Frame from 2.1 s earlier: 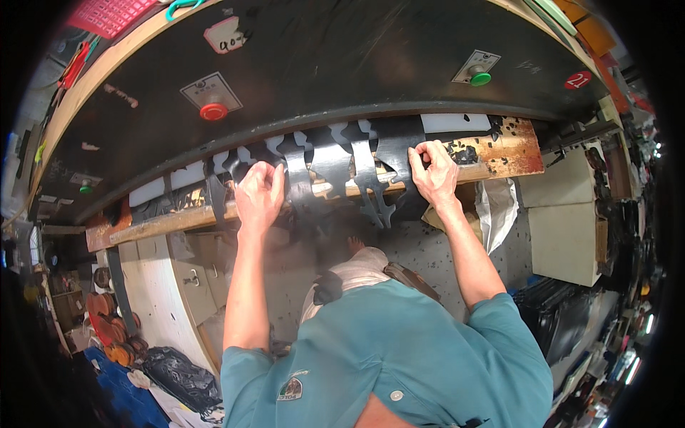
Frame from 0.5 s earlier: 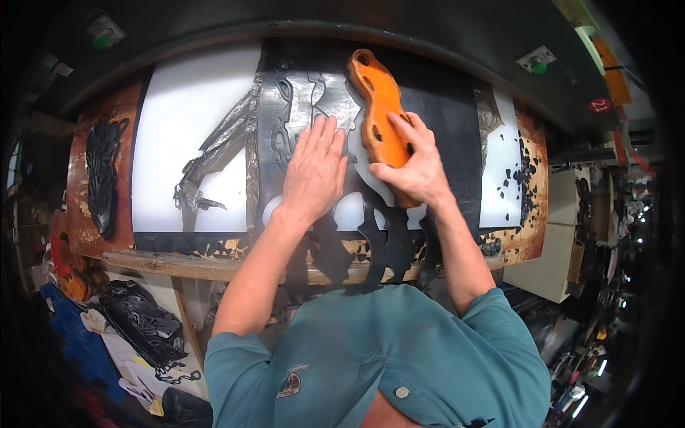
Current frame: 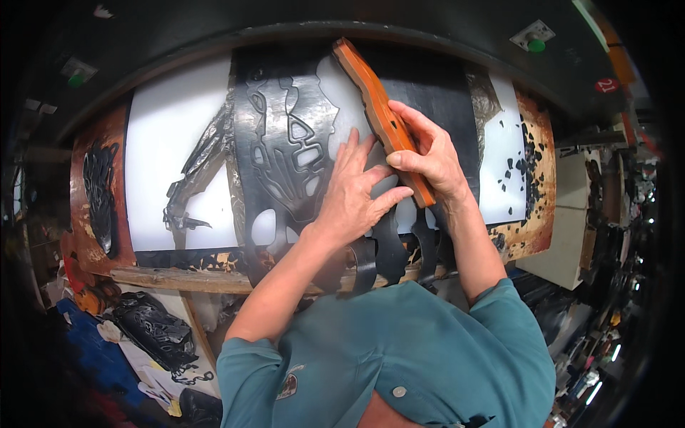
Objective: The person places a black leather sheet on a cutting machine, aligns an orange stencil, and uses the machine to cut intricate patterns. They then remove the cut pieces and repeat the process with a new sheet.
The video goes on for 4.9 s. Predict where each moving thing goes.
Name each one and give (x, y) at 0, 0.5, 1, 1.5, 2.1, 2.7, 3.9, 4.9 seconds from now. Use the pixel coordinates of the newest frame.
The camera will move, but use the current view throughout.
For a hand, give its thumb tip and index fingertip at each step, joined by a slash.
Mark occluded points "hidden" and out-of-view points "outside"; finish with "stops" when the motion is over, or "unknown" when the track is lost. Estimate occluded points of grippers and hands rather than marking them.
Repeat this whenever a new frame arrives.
orange cutting die stencil: (383, 120) (412, 111) (445, 125) (422, 105) (423, 123) (436, 151) hidden (409, 281)
black leather sheet: (353, 160) (353, 160) (353, 160) (353, 160) (353, 160) (342, 182) (353, 224) (341, 270)
sliding press table with white cutting board: (321, 166) (321, 166) (321, 166) (321, 166) (321, 166) (334, 167) (335, 188) (317, 227)
black cut leather lattice piece: hidden (359, 151) (353, 139) (337, 123) (343, 131) (348, 294) stops
left hand: (400, 192)/(396, 166) (342, 198)/(333, 205) (373, 176)/(363, 132) (349, 134)/(332, 96) (358, 140)/(343, 101) (364, 261)/(358, 263) (355, 239)/(339, 248) (370, 353)/(359, 351)
right hand: (392, 159)/(390, 106) (417, 147)/(402, 99) (428, 186)/(441, 135) (406, 155)/(412, 108) (413, 177)/(430, 122) (411, 181)/(443, 145) (460, 224)/(463, 224) (404, 288)/(442, 242)

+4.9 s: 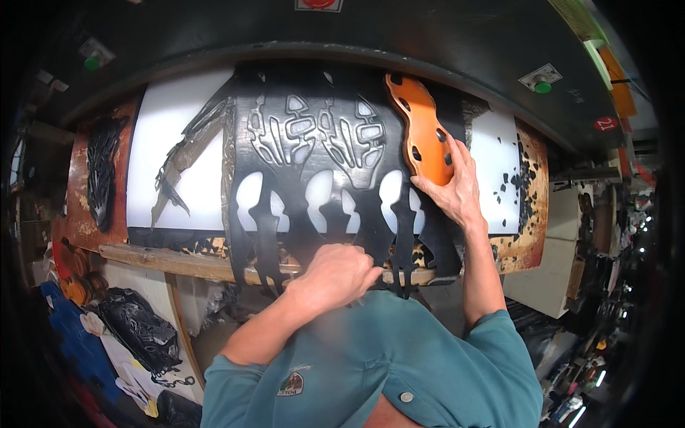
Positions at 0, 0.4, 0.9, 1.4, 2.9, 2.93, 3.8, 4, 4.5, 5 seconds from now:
orange cutting die stencil: (424, 131) (421, 142) (456, 155) (474, 159) (495, 195) stops
black leather sheet: (342, 171) (357, 195) stops
sliding press table with white cutting board: (316, 166) (325, 181) stops
black cut leather lattice piece: hidden hidden (442, 139) (441, 185) (427, 170) (416, 161) (329, 151) (316, 153) (299, 209) (414, 66)
left hand: (372, 268)/(357, 267) (399, 180)/(400, 153) (452, 214)/(434, 185) (421, 212)/(416, 225) (396, 220)/(398, 217) (388, 220)/(390, 217) (296, 223)/(304, 216) (271, 214)/(279, 208) (275, 234)/(283, 222) (262, 240)/(252, 221)
right hand: (413, 181)/(449, 137) (418, 201)/(436, 152) (466, 180)/(459, 143) (481, 183)/(471, 149) (500, 143)/(488, 150) (506, 139)/(495, 145) (476, 154)/(498, 130) (420, 188)/(421, 174) (383, 268)/(375, 219) (417, 63)/(404, 45)

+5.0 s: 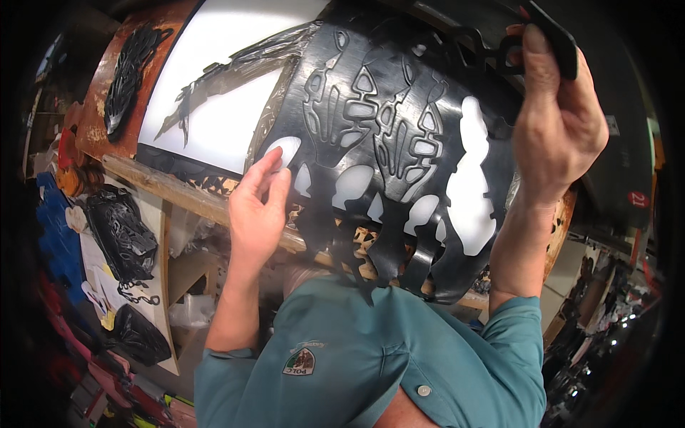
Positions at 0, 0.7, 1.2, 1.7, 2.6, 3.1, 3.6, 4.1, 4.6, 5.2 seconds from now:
black leather sheet: (385, 171) (389, 180) (389, 178) (385, 163) (372, 164) (398, 171) (415, 167) (415, 167) (415, 167) (403, 154)
black cut leather lattice piece: (514, 48) (371, 103) (374, 101) (374, 98) (431, 78) (564, 132) (428, 135) (422, 130) (432, 118) (459, 121)
black cut leather lattice piece: (412, 139) (412, 139) (412, 139) (412, 139) (412, 139) (412, 139) (412, 139) (412, 134) (442, 118) (466, 122)
black cut leather lattice piece: (339, 107) (339, 107) (341, 102) (367, 98) (431, 77) (565, 133) (434, 136) (430, 131) (443, 118) (467, 122)
left hand: (286, 168)/(280, 146) (315, 157)/(319, 158) (302, 138)/(315, 139) (293, 137)/(293, 134) (298, 91)/(308, 112) (312, 100)/(314, 104) (373, 190)/(376, 178) (400, 177)/(399, 168) (450, 158)/(413, 139) (368, 102)/(367, 113)
right hand: (518, 47)/(511, 26) (365, 159)/(348, 130) (347, 156)/(344, 128) (387, 100)/(382, 114) (489, 88)/(478, 91) (588, 153)/(577, 147) (409, 189)/(412, 169) (404, 195)/(414, 160) (457, 138)/(444, 155) (502, 143)/(488, 144)

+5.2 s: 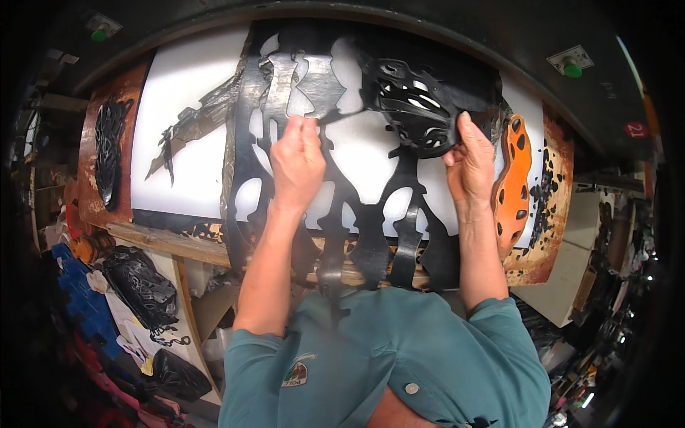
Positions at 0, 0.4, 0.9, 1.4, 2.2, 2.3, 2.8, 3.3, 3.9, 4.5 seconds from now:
orange cutting die stencil: (513, 184) (513, 184) (513, 184) (513, 184) (513, 184) (513, 184) (513, 184) (513, 184) (515, 178) (540, 214)
black cut leather lattice piece: (415, 107) (550, 130) (594, 135) (303, 164) (48, 139) (89, 143) (109, 149) stops
black cut leather lattice piece: (415, 107) (550, 131) (599, 138) (298, 170) (50, 136) (87, 144) hidden hidden hidden hidden
black cut leather lattice piece: (415, 107) (550, 131) (596, 136) (303, 165) (48, 138) (89, 143) hidden hidden hidden hidden
left hand: (312, 120)/(315, 131) (257, 117)/(272, 135) (300, 150)/(298, 126) (278, 218)/(299, 210) (38, 161)/(48, 148) (74, 164)/(83, 157) (99, 196)/(103, 193) (351, 92)/(347, 66) (386, 126)/(370, 77) (373, 230)/(364, 184)
right hand: (462, 117)/(447, 122) (592, 162)/(585, 154) (605, 165)/(601, 149) (358, 235)/(355, 217) (413, 159)/(410, 153) (418, 159)/(416, 154) (419, 159)/(417, 153) (467, 173)/(485, 159) (495, 219)/(522, 185) (567, 241)/(539, 196)

